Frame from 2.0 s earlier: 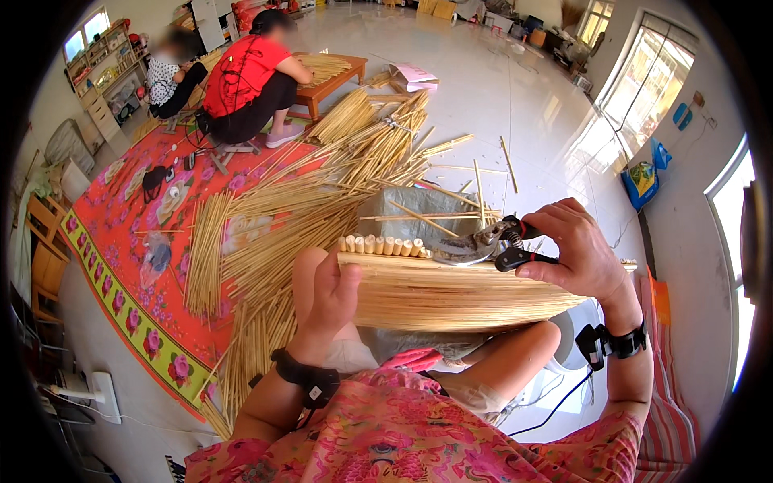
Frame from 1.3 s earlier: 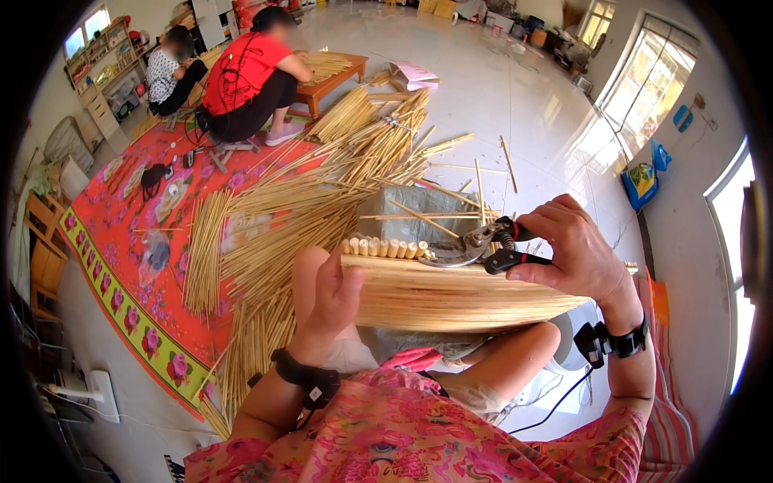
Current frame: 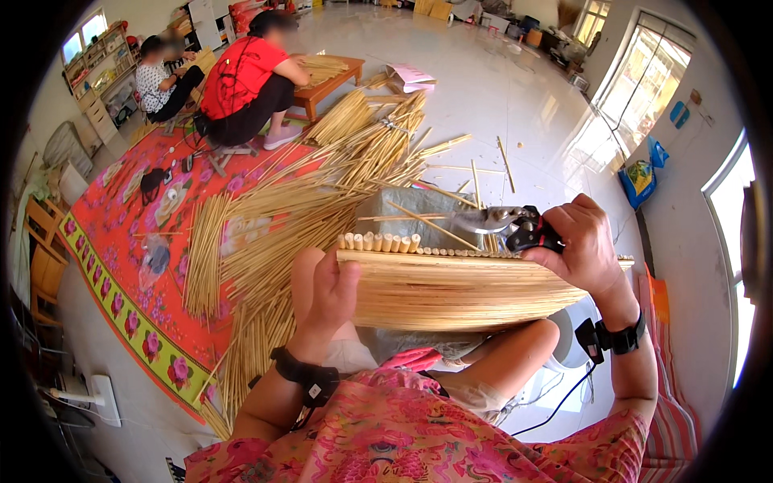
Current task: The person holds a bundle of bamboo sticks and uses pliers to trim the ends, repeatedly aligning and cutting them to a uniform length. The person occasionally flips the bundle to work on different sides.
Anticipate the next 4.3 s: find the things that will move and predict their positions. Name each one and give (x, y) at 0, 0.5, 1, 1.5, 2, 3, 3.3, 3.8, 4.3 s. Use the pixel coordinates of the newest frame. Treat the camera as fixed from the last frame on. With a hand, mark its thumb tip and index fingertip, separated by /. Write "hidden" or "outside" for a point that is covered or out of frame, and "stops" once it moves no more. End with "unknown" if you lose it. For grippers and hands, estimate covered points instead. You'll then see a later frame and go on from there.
black-handled pruning shears: (512, 226) (491, 238) (488, 237) (483, 237) (485, 236) (480, 240) (481, 245) (484, 247) (490, 243)
right hand: (522, 261)/(555, 231) (510, 274)/(530, 227) (511, 272)/(523, 222) (509, 273)/(520, 226) (509, 271)/(521, 223) (502, 279)/(510, 228) (505, 280)/(516, 236) (508, 278)/(529, 241) (517, 278)/(528, 235)

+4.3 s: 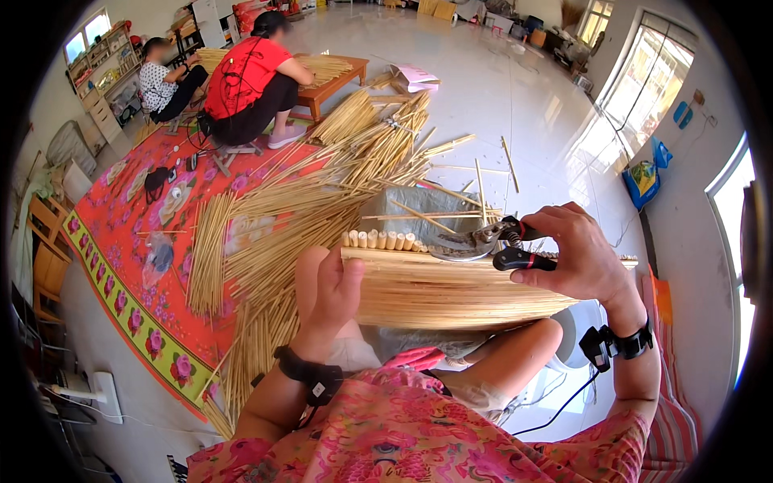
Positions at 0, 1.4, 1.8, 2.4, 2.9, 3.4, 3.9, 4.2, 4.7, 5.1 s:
flat panel of bamboo sticks: (459, 290) (456, 288) (460, 285) (492, 213) (480, 213) (517, 228) (521, 249) (526, 248) (521, 247) (512, 247)
black-handled pruning shears: (493, 240) (507, 225) (607, 259) (537, 338) (502, 325) (483, 351) (501, 364) (507, 371) (504, 368) (489, 353)
left hand: (359, 261)/(365, 238) (362, 259)/(368, 233) (361, 261)/(364, 244) (364, 204)/(362, 182) (445, 257)/(437, 228) (499, 319)/(505, 273) (475, 349)/(494, 313) (478, 350)/(499, 322) (478, 352)/(494, 320) (482, 340)/(496, 291)
right hand: (520, 276)/(531, 232) (519, 260)/(549, 233) (577, 277)/(607, 248) (533, 338)/(521, 343) (503, 323)/(492, 322) (498, 305)/(483, 306) (519, 328)/(513, 320) (528, 334)/(518, 329) (523, 333)/(517, 324) (503, 302)/(497, 296)

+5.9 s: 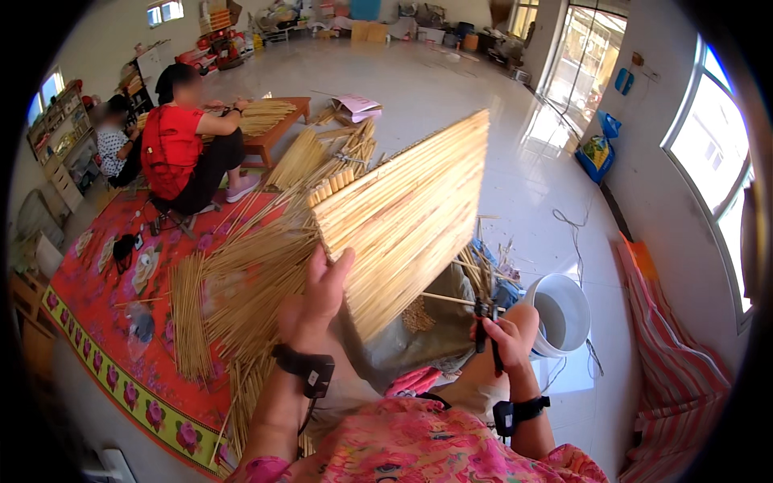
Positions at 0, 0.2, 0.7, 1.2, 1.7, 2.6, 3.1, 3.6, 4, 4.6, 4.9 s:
flat panel of bamboo sticks: (408, 217) (407, 235) (420, 267) (413, 285) (414, 290) stops
black-handled pruning shears: (484, 316) (508, 315) (559, 288) (434, 218) (418, 236) (415, 236) (431, 231) (419, 235) stops
left hand: (348, 251)/(344, 228) (322, 259)/(322, 234) (330, 275)/(329, 254) (339, 295)/(335, 272) (339, 302)/(330, 274) (340, 301)/(337, 276) (340, 295)/(336, 271) (343, 300)/(338, 275) stops
right hand: (487, 318)/(475, 322) (509, 326)/(494, 319) (540, 311)/(542, 261) (458, 247)/(457, 189) (446, 266)/(445, 209) (438, 262)/(450, 211) (452, 255)/(472, 213) (446, 261)/(450, 212) (441, 263)/(444, 210) (440, 263)/(442, 211) (441, 265)/(449, 214)

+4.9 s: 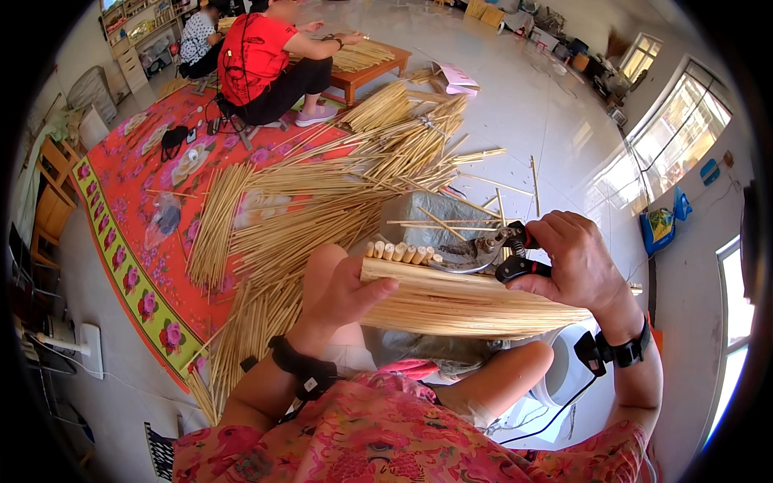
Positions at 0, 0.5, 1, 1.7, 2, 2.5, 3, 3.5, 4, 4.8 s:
black-handled pruning shears: (498, 249) (513, 249) (504, 250) (494, 253) (498, 254) (515, 246) (491, 245) (493, 250) (506, 244) (491, 255)
right hand: (510, 289)/(537, 239) (522, 285)/(555, 248) (522, 289)/(544, 244) (512, 293)/(538, 248) (512, 292)/(544, 253) (524, 287)/(547, 239) (504, 285)/(524, 228) (505, 289)/(533, 240) (518, 284)/(547, 239) (505, 295)/(537, 251)

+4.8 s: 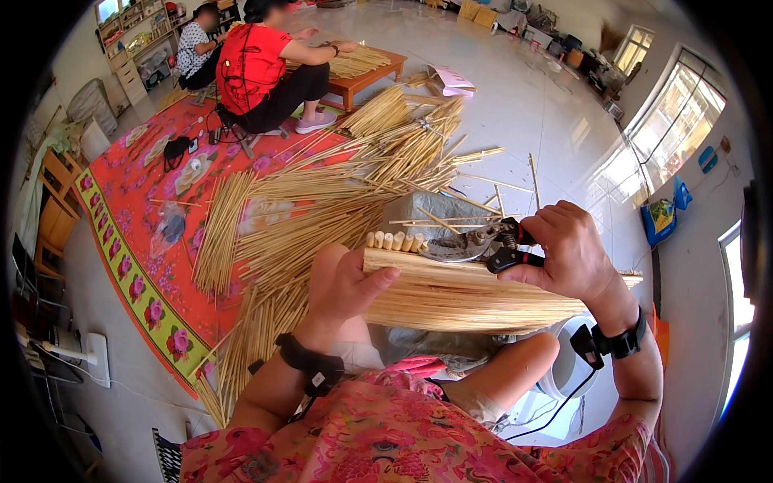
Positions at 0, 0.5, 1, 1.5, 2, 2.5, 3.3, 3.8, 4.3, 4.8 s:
black-handled pruning shears: (489, 243) (502, 233) (488, 240) (486, 245) (495, 242) (486, 243) (483, 248) (488, 250) (480, 248) (478, 249)
left hand: (395, 270)/(396, 245) (395, 266)/(397, 240) (398, 272)/(395, 249) (400, 279)/(390, 264) (397, 275)/(393, 257) (398, 275)/(396, 253) (397, 277)/(395, 269) (397, 274)/(400, 261) (402, 280)/(405, 269) (400, 285)/(406, 272)
right hand: (504, 281)/(534, 238) (513, 271)/(546, 234) (511, 275)/(533, 236) (508, 278)/(530, 241) (514, 276)/(547, 241) (499, 284)/(521, 233) (493, 287)/(526, 244) (501, 285)/(539, 254) (491, 289)/(518, 239) (487, 290)/(521, 244)

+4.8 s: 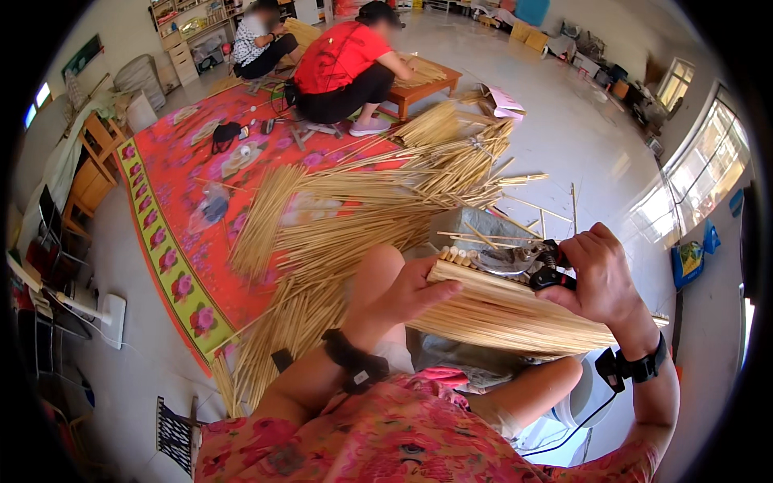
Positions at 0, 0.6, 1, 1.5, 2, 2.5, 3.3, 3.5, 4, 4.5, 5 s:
flat panel of bamboo sticks: (513, 314) (514, 311) (518, 314) (518, 314) (515, 310) (515, 312) (513, 313) (511, 314) (511, 309) (527, 293) (533, 257)
black-handled pruning shears: (533, 261) (551, 249) (543, 268) (537, 267) (540, 269) (540, 264) (533, 268) (533, 269) (596, 254) (593, 372) (560, 388)
left hand: (458, 286)/(463, 276) (462, 283)/(463, 271) (462, 283)/(460, 266) (460, 283)/(454, 267) (458, 276)/(456, 260) (459, 281)/(457, 268) (457, 286)/(453, 269) (453, 287)/(450, 260) (447, 275)/(450, 259) (435, 234)/(433, 213) (435, 191)/(438, 182)
right hand: (537, 298)/(570, 261) (557, 290)/(585, 253) (550, 305)/(577, 264) (543, 303)/(577, 269) (544, 304)/(582, 274) (551, 300)/(577, 265) (543, 304)/(574, 266) (542, 303)/(578, 271) (589, 289)/(619, 266) (604, 384)/(585, 368) (568, 396)/(553, 383)

